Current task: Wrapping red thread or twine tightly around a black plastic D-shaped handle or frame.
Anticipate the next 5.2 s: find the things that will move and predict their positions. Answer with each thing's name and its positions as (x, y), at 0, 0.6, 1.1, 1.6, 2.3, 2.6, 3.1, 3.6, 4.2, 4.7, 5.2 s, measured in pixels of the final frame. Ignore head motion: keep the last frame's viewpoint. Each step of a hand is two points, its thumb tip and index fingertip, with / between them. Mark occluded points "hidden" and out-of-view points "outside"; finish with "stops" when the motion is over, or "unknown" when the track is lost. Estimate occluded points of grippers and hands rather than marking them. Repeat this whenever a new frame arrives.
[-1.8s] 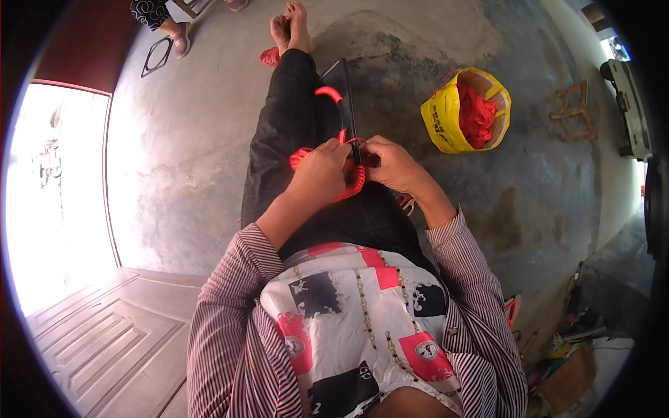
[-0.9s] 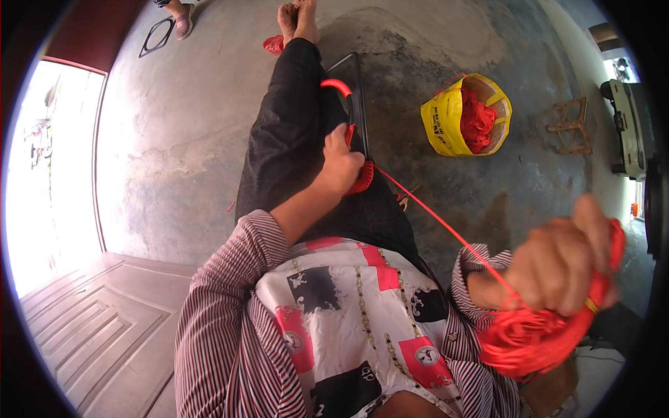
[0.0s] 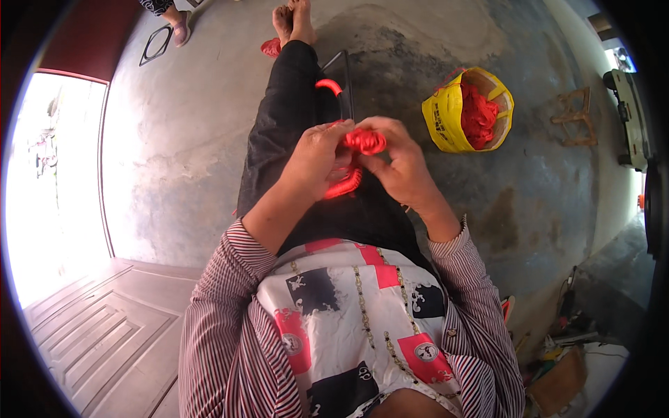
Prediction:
bundle of red twine: (363, 142) (533, 188) (343, 139) (366, 150) (447, 262) (552, 273) (365, 166) (534, 146) (574, 210) (324, 140) (378, 136)
left hand: (348, 121)/(350, 133) (349, 150)/(349, 151) (341, 127)/(347, 108) (343, 155)/(345, 136) (348, 154)/(351, 133) (361, 148)/(360, 124) (329, 134)/(327, 143) (344, 133)/(340, 147) (350, 142)/(349, 147) (326, 129)/(335, 106) (335, 143)/(332, 126)
right hand: (368, 150)/(369, 130) (554, 186)/(538, 169) (395, 168)/(362, 178) (365, 161)/(366, 151) (460, 279)/(438, 218) (560, 299)/(585, 238) (367, 153)/(367, 147) (568, 133)/(553, 122) (589, 198)/(579, 192) (391, 160)/(375, 165) (403, 147)/(410, 139)

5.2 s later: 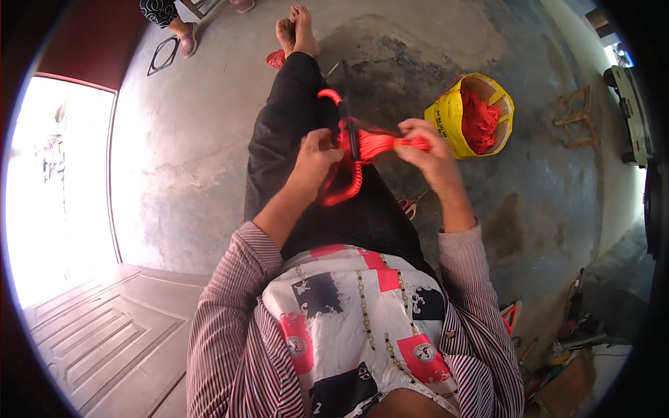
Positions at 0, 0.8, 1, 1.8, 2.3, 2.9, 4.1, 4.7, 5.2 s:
black frame with red-wrapped ring: (345, 127) (364, 122) (366, 121) (365, 120) (367, 119) (366, 119) (367, 120) (368, 118) (358, 120)
bundle of red twine: (378, 143) (399, 164) (415, 192) (383, 180) (497, 171) (462, 190) (448, 200) (543, 266) (374, 172)
left hand: (338, 151)/(334, 135) (366, 164)/(365, 136) (365, 155)/(365, 137) (354, 144)/(349, 145) (362, 135)/(366, 145) (374, 168)/(373, 161) (359, 155)/(361, 142) (381, 158)/(382, 136) (346, 138)/(344, 138)
right hand: (404, 153)/(410, 146) (390, 165)/(388, 150) (408, 193)/(406, 177) (377, 170)/(373, 153) (516, 177)/(498, 157) (476, 191)/(456, 186) (500, 209)/(488, 182) (558, 233)/(553, 229) (373, 163)/(372, 148)

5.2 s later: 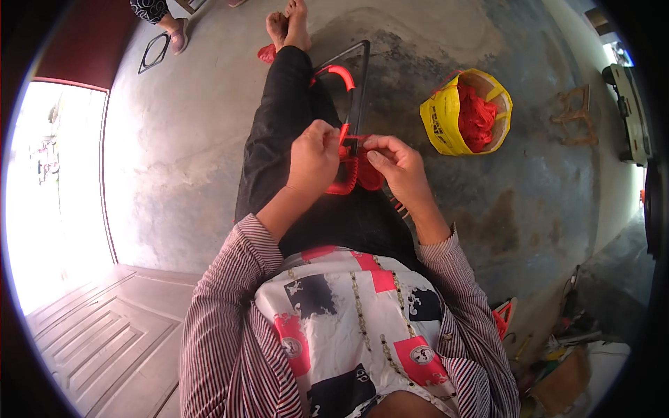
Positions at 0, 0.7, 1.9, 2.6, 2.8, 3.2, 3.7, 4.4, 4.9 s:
bundle of red twine: (368, 171) (520, 247) (378, 140) (485, 207) (392, 179) (415, 182) (376, 173) (487, 168) (481, 180)
left hand: (339, 136)/(336, 136) (355, 146)/(358, 146) (345, 145)/(345, 127) (357, 154)/(362, 136) (357, 155)/(361, 137) (353, 153)/(350, 134) (355, 147)/(351, 153) (365, 127)/(357, 123) (350, 139)/(352, 125)
right hand: (367, 162)/(366, 146) (554, 231)/(535, 217) (390, 153)/(393, 144) (501, 192)/(503, 182) (382, 162)/(383, 164) (400, 177)/(406, 175) (371, 161)/(368, 151) (518, 150)/(502, 145) (482, 167)/(481, 169)

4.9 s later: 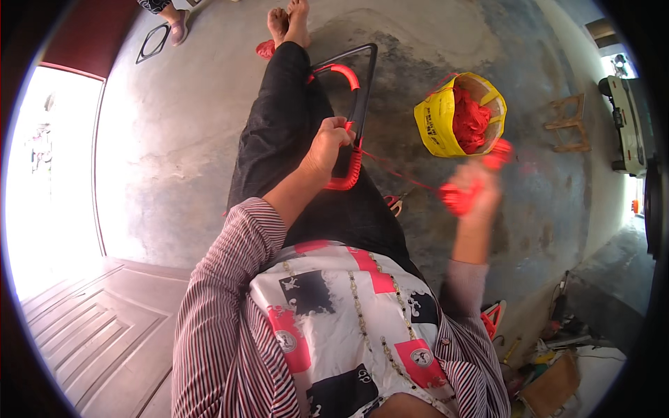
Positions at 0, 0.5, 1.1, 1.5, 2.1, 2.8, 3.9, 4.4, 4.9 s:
bundle of red twine: (476, 180) (410, 179) (367, 152) (367, 170) (382, 170) (396, 186) (379, 173) (367, 153) (508, 197)
left hand: (347, 135)/(348, 123) (348, 143)/(353, 127) (351, 133)/(355, 134) (355, 130)/(356, 135) (346, 181)/(343, 170) (368, 167)/(369, 158) (389, 176)/(393, 157) (338, 158)/(345, 140) (353, 154)/(355, 135)
right hand: (477, 166)/(476, 168) (398, 172)/(404, 176) (351, 155)/(352, 167) (353, 177)/(356, 179) (365, 167)/(368, 174) (404, 160)/(380, 172) (396, 163)/(364, 160) (360, 160)/(363, 144) (527, 186)/(525, 176)

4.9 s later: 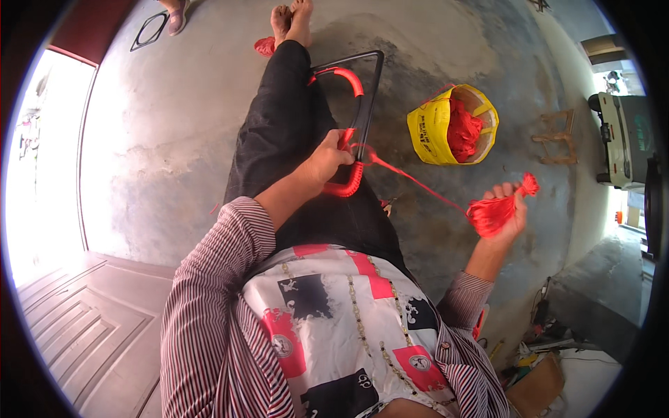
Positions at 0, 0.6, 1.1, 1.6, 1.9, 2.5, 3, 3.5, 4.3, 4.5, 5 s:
bundle of red twine: (500, 207) (387, 196) (356, 184) (336, 177) stops
left hand: (352, 157)/(354, 138) (353, 154)/(356, 140) (225, 53)/(198, 35) (154, 83)/(140, 91) (272, 95)/(251, 91) (277, 100)/(260, 93) (276, 98)/(261, 92) unknown
right hand: (519, 197)/(517, 188) (374, 198)/(376, 190) (353, 201)/(349, 194) (334, 191)/(326, 183) stops

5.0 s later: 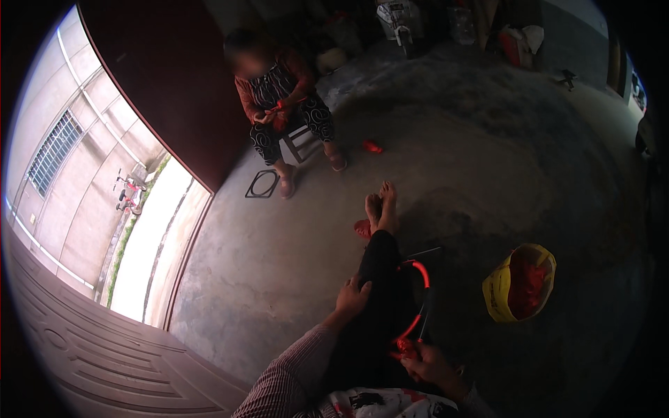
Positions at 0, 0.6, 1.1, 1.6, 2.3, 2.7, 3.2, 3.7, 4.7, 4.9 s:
black frame with red-wrapped ring: (425, 301) (424, 301) (424, 303) (423, 303) (423, 303) (420, 270) (422, 304) stops
left hand: (369, 283)/(358, 274) (368, 285)/(358, 276) (367, 283)/(357, 276) (367, 283)/(356, 276) (367, 283)/(356, 274) (430, 314)/(438, 285) (378, 297)/(369, 275) (380, 299)/(369, 280) (371, 243)/(355, 217) (375, 260)/(360, 239)

